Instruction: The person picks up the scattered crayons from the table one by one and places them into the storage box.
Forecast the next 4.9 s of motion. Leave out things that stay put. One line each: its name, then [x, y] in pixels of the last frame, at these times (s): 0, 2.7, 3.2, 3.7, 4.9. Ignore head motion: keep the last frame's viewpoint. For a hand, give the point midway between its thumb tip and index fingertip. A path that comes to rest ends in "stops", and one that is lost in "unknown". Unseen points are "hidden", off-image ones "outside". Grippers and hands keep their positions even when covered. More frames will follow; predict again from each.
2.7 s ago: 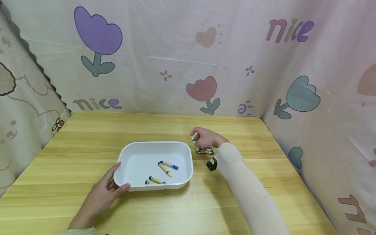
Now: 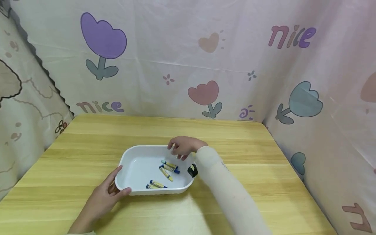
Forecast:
gray crayon with yellow wrapper: hidden [207, 146] [203, 145] hidden [175, 150]
right hand: [166, 152] [348, 225] [348, 222] unknown

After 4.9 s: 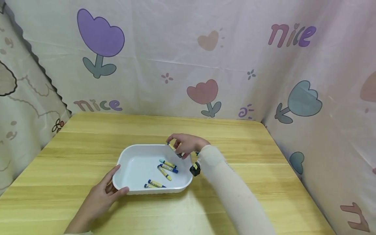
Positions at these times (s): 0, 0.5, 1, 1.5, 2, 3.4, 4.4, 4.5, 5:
gray crayon with yellow wrapper: [174, 149] [169, 153] [167, 157] [168, 162] stops
gray-green crayon with yellow wrapper: [204, 153] [204, 153] [204, 153] [204, 153] [204, 153] [204, 153] [204, 150] [204, 150] [200, 145]
right hand: [166, 149] [161, 154] [160, 158] [162, 156] [175, 146] [202, 154] [198, 147] [198, 146] [194, 144]

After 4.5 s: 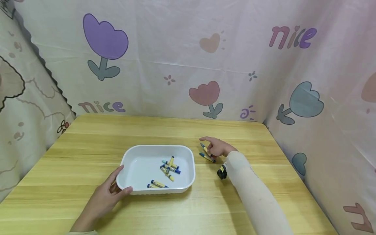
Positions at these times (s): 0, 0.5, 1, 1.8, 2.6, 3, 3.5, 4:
gray-green crayon with yellow wrapper: [206, 150] [202, 145] [196, 145] [184, 147] [172, 155] [170, 161] [168, 163] [155, 177]
right hand: [200, 147] [196, 144] [188, 143] [176, 146] [162, 155] [159, 160] [158, 163] [155, 164]

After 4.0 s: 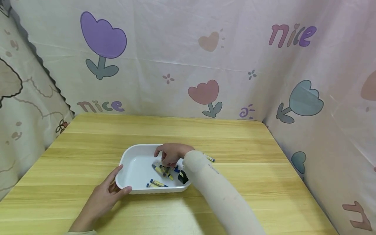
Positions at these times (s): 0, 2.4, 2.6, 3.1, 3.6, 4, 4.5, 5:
blue crayon with yellow wrapper: [208, 157] hidden hidden [198, 147] [188, 146] [181, 149] hidden hidden

